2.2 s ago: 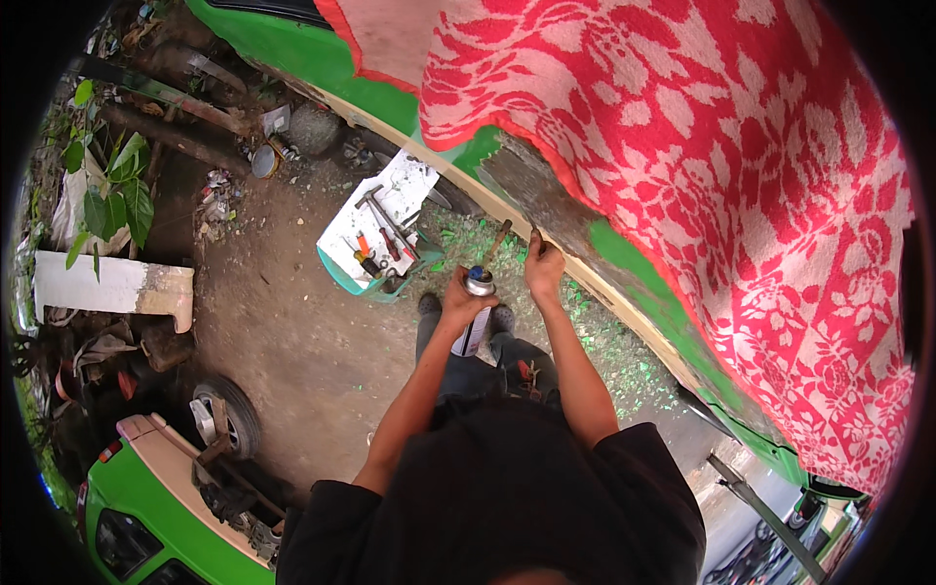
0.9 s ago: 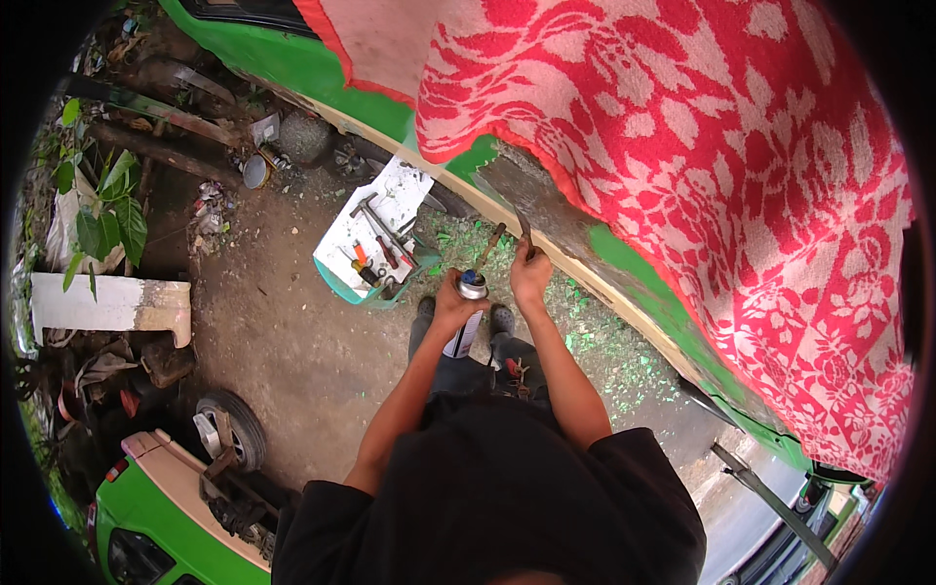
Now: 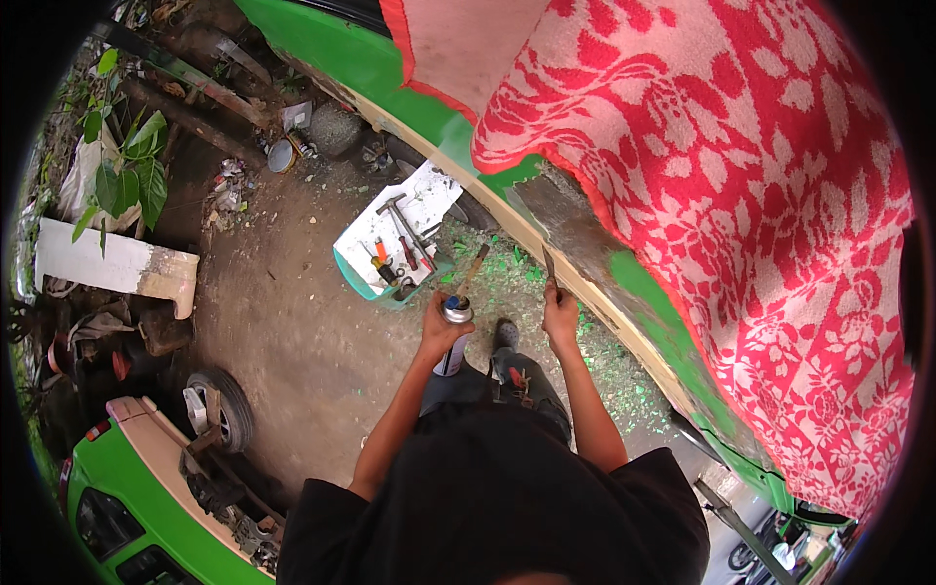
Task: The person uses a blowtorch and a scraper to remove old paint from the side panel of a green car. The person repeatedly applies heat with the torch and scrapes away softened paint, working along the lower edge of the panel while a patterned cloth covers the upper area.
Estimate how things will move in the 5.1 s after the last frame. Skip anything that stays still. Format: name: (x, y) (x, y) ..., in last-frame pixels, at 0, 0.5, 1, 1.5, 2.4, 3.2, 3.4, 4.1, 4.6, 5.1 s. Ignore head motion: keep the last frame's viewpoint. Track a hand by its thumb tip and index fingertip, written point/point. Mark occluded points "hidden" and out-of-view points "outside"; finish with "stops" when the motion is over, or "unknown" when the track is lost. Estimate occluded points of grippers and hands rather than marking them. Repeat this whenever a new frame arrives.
gas canister blowtorch: (458, 313) (476, 281) (481, 269) (479, 264) (475, 269) (477, 262) (479, 265) stops
left hand: (474, 324)/(455, 301) (489, 295)/(479, 272) (490, 286)/(490, 269) (490, 278)/(488, 259) (485, 284)/(485, 266) (487, 280)/(487, 261) (489, 282)/(489, 264) stops

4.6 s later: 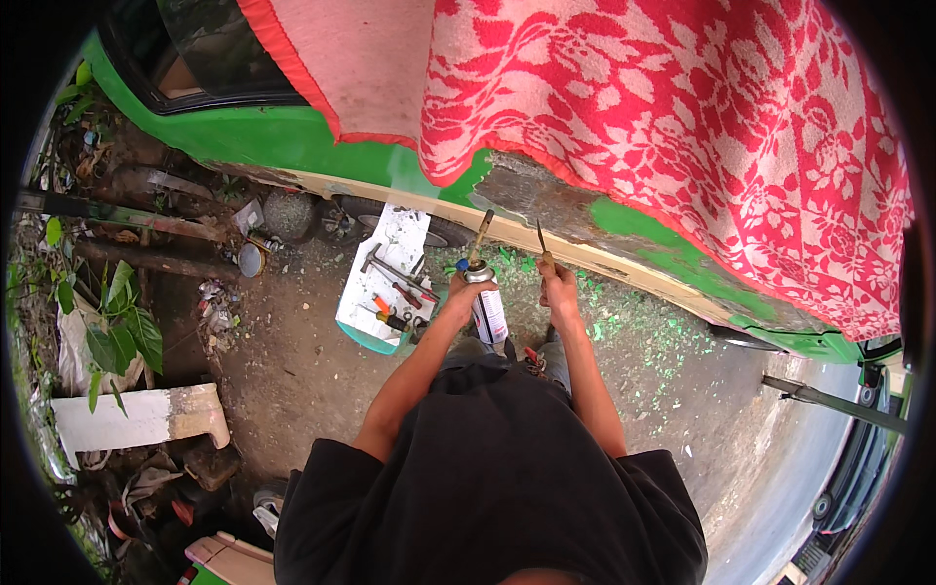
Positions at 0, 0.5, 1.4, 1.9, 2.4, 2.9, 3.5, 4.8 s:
gas canister blowtorch: (478, 278) (480, 279) (486, 280) (488, 281) (489, 282) (489, 278) (494, 277) (502, 282)
wooden-handled paint scraper: (546, 253) (548, 254) (554, 254) (551, 255) (563, 245) stops
left hand: (495, 289)/(488, 272) (497, 289)/(490, 273) (504, 291)/(495, 274) (505, 293)/(495, 275) (506, 293)/(497, 276) (505, 290)/(497, 273) (510, 287)/(499, 268) (518, 286)/(506, 270)

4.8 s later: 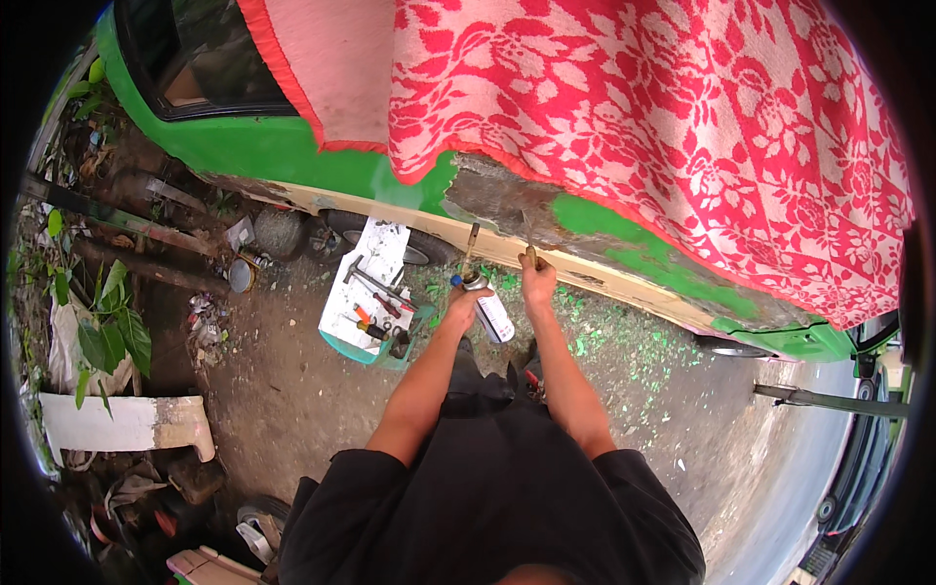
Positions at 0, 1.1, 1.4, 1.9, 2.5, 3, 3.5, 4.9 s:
wooden-handled paint scraper: (529, 246) (554, 252) (558, 251) stops
right hand: (523, 255)/(524, 266) (542, 255)/(542, 264) (547, 256)/(546, 265) (551, 257)/(553, 265) stops

